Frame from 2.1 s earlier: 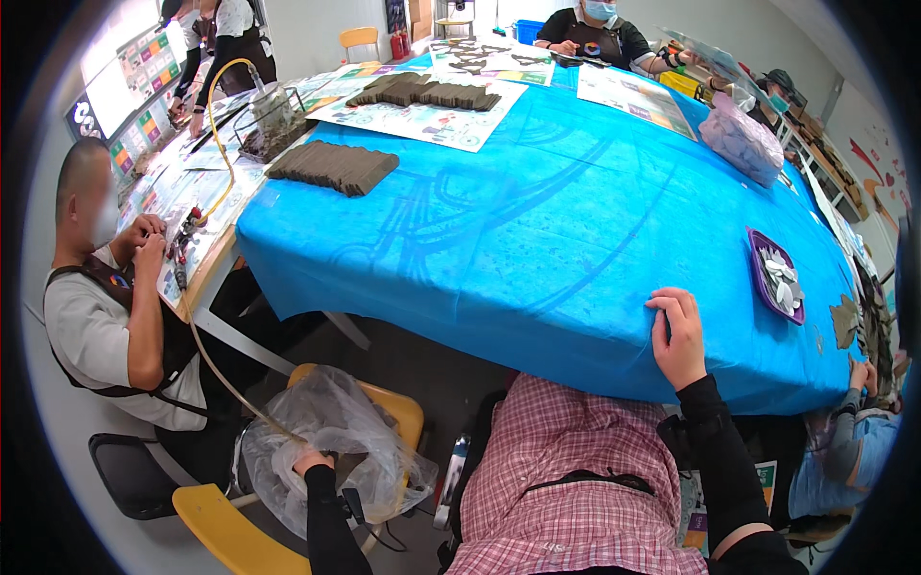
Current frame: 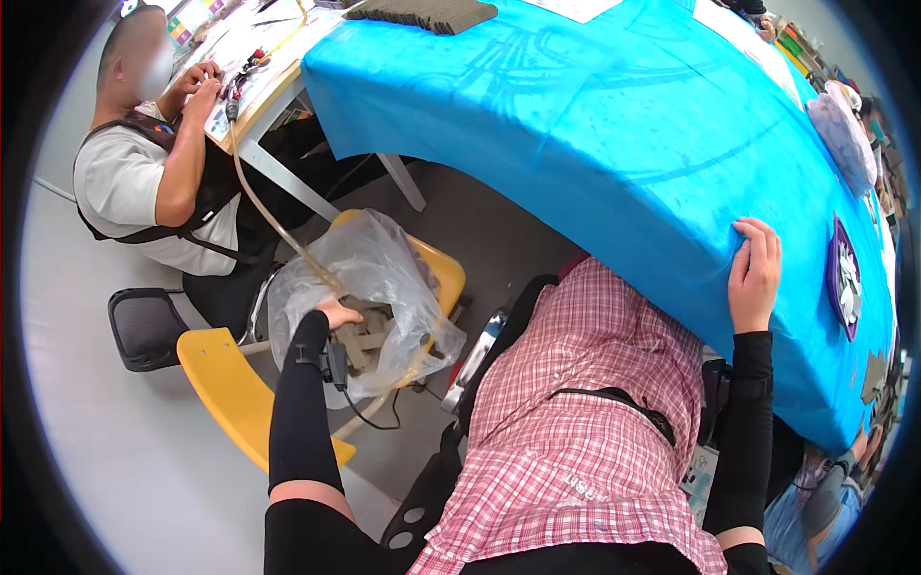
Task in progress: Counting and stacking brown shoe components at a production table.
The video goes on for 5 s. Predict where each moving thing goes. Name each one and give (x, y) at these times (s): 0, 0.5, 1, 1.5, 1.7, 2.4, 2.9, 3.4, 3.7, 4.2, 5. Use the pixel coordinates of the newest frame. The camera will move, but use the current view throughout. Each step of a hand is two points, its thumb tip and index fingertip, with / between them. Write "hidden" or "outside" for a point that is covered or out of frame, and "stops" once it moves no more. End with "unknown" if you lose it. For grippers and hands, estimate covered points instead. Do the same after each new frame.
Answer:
loose bunch of brown shoe strips: (366, 336) (368, 336) (360, 334) (339, 335) (335, 332) (334, 357) (320, 340) (602, 101) (690, 103) stops
left hand: (352, 332)/(338, 315) (376, 327)/(336, 311) (360, 321)/(324, 299) (323, 295)/(326, 305) (321, 295)/(309, 295) (324, 343)/(324, 343) (301, 322)/(311, 313) (624, 64)/(625, 88) (682, 34)/(633, 43) (390, 365)/(387, 364) (315, 293)/(315, 280)
right hand: (749, 244)/(742, 225) (751, 242)/(742, 223) (749, 243)/(742, 222) (741, 239)/(737, 220) (737, 239)/(734, 222) (732, 238)/(732, 221) (730, 239)/(729, 222) (720, 247)/(725, 227) (713, 249)/(719, 229) (739, 244)/(730, 221) (751, 240)/(740, 221)

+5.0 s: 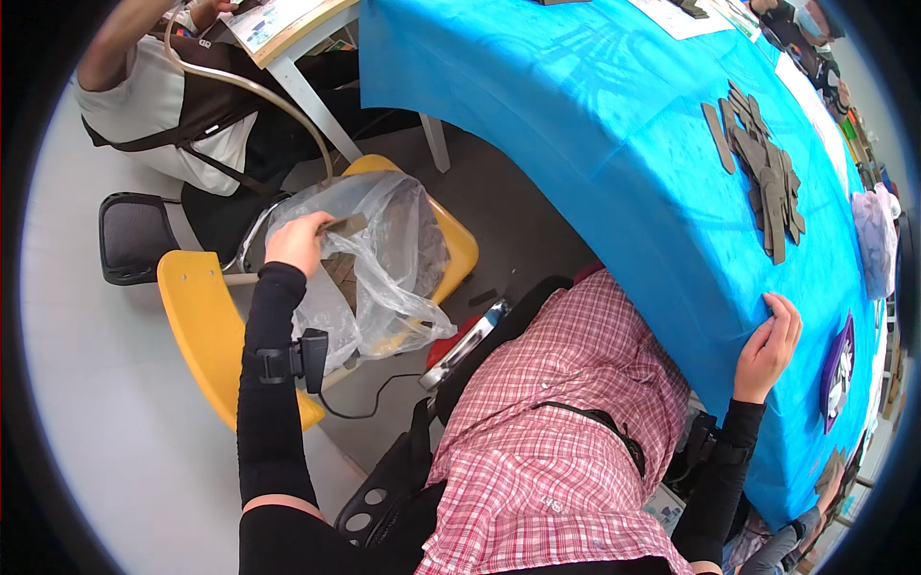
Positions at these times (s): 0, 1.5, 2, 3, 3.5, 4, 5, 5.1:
stack of brown shoe strips: (343, 226) (806, 213) (832, 135) (677, 100) (676, 155) (712, 155) (702, 193) (702, 191)
left hand: (322, 235)/(326, 221) (792, 218)/(803, 194) (846, 134)/(843, 151) (674, 71)/(691, 71) (673, 113)/(691, 119) (718, 128)/(724, 120) (714, 165)/(717, 155) (710, 163)/(714, 152)
right hand: (775, 317)/(771, 295) (821, 231)/(817, 221) (801, 216)/(788, 218) (735, 128)/(735, 147) (775, 169)/(777, 154) (757, 176)/(770, 170) (771, 183)/(773, 185) (767, 180)/(770, 178)

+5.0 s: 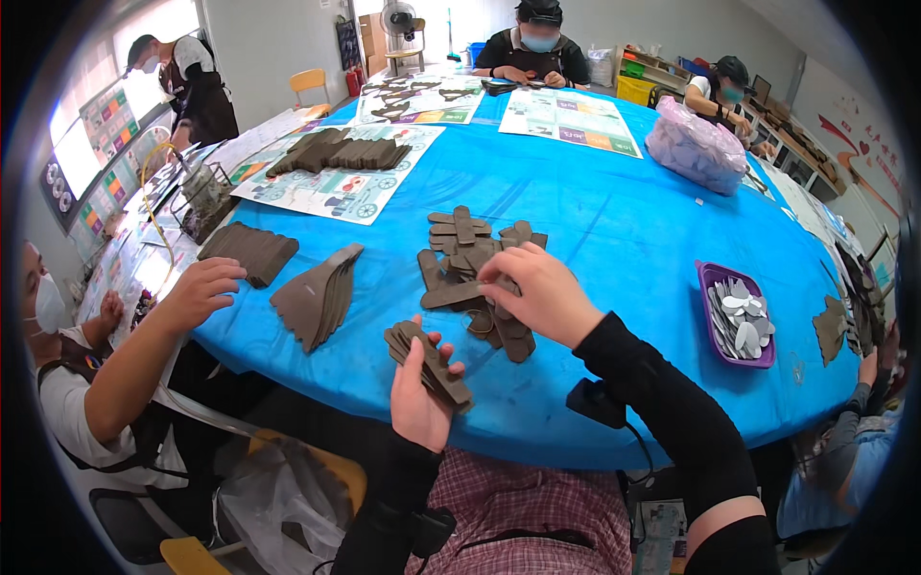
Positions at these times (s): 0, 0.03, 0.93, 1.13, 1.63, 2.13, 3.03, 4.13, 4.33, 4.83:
stack of brown shoe strips: (427, 367) (426, 366) (426, 361) (423, 356) (427, 356) (445, 327) (447, 323) (455, 330) (458, 331) (464, 328)
left hand: (417, 342)/(429, 319) (413, 344)/(424, 319) (415, 348)/(418, 321) (416, 354)/(415, 319) (426, 341)/(425, 314) (429, 299)/(445, 287) (455, 313)/(450, 279) (456, 304)/(459, 279) (479, 316)/(476, 286) (491, 321)/(479, 292)
right hand: (488, 296)/(495, 292) (484, 296)/(489, 288) (439, 298)/(456, 287) (431, 284)/(443, 277) (466, 303)/(472, 311) (503, 286)/(509, 276) (504, 292)/(494, 290) (512, 247)/(504, 231) (503, 261)/(496, 242) (532, 238)/(535, 222)

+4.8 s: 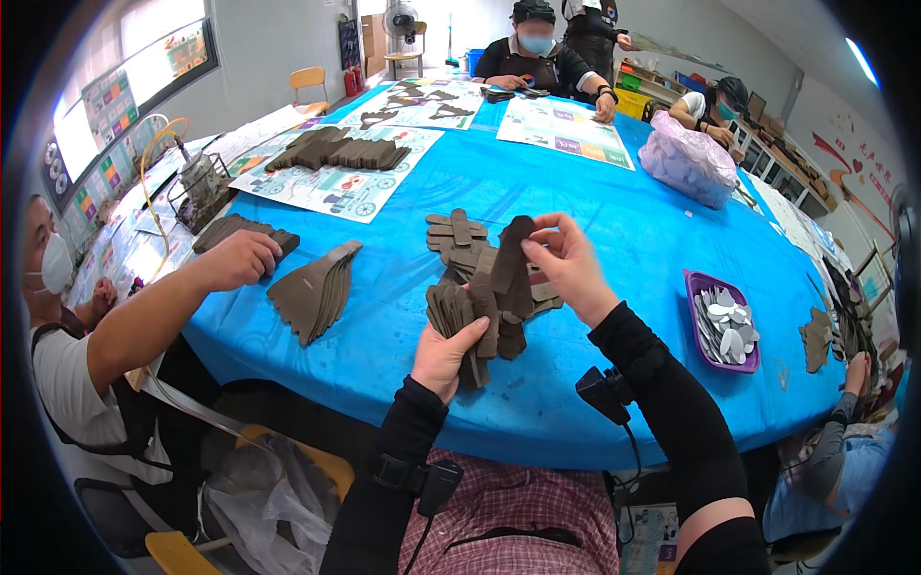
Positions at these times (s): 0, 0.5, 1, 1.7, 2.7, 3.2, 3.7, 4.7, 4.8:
stack of brown shoe strips: (458, 328) (456, 332) (462, 337) (453, 334) (457, 333) (466, 334) (454, 334) (438, 315) (451, 324)
left hand: (485, 321)/(474, 293) (457, 311)/(475, 300) (453, 299)/(473, 295) (461, 308)/(464, 287) (460, 305)/(467, 289) (474, 310)/(478, 287) (456, 305)/(452, 281) (473, 324)/(437, 260) (476, 344)/(451, 287)
right hand: (527, 242)/(531, 227) (492, 286)/(490, 272) (486, 286)/(486, 280) (539, 269)/(538, 255) (503, 263)/(506, 262) (510, 293)/(539, 279) (540, 262)/(537, 263) (514, 315)/(493, 300) (511, 322)/(488, 293)

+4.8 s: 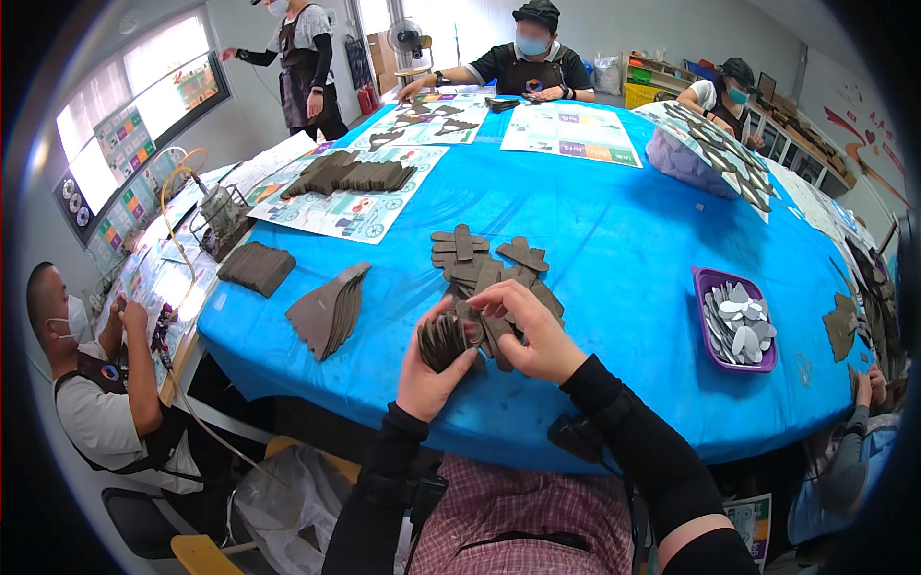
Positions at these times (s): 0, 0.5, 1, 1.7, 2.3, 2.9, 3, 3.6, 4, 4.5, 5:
stack of brown shoe strips: (449, 336) (424, 333) (431, 329) (436, 331) (437, 322) (430, 328) (432, 329) (437, 324) (438, 325) (447, 328) (437, 331)
left hand: (475, 354)/(449, 301) (457, 343)/(443, 312) (444, 317)/(443, 302) (453, 321)/(452, 307) (446, 314)/(453, 290) (430, 311)/(431, 295) (431, 313)/(434, 297) (449, 316)/(447, 295) (445, 313)/(450, 295) (445, 318)/(464, 308) (444, 328)/(453, 309)
right hand: (507, 332)/(482, 305) (522, 299)/(508, 263) (532, 305)/(551, 291) (510, 300)/(503, 266) (476, 296)/(479, 310) (484, 301)/(494, 289) (482, 301)/(494, 290) (466, 275)/(485, 276) (505, 287)/(501, 277) (483, 326)/(462, 311) (460, 338)/(448, 306)

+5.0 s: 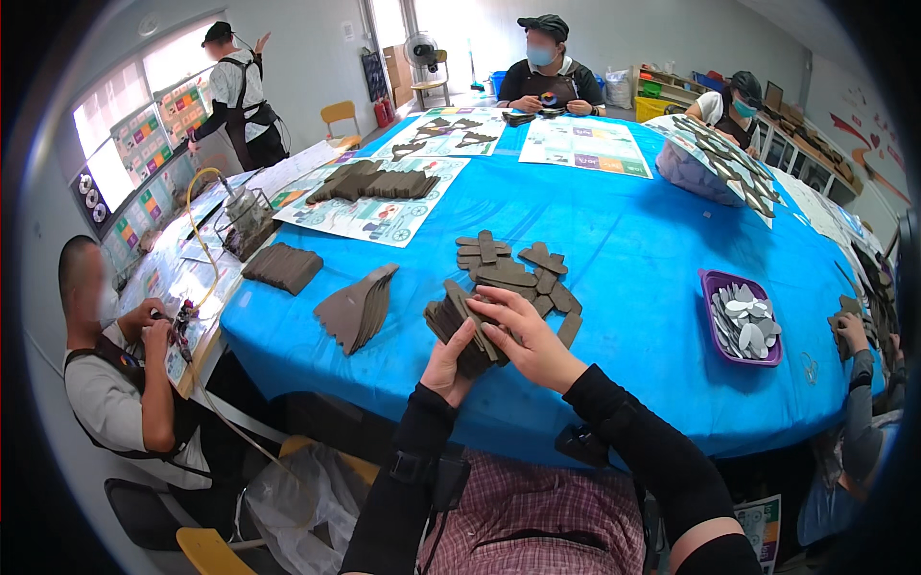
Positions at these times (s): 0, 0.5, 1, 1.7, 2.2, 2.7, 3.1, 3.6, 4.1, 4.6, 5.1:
stack of brown shoe strips: (465, 326) (427, 332) (443, 348) (456, 343) (456, 347) (461, 347) (461, 346) (457, 341) (450, 343) (430, 334) (445, 354)
left hand: (471, 323)/(479, 308) (429, 340)/(414, 308) (438, 354)/(413, 320) (443, 342)/(434, 312) (440, 340)/(430, 312) (445, 371)/(437, 320) (444, 370)/(433, 312) (440, 367)/(431, 312) (432, 370)/(429, 319) (425, 368)/(413, 309) (384, 331)/(401, 310)
right hand: (487, 332)/(477, 302) (443, 354)/(436, 327) (461, 369)/(457, 325) (452, 364)/(450, 320) (453, 375)/(455, 319) (461, 375)/(492, 314) unknown

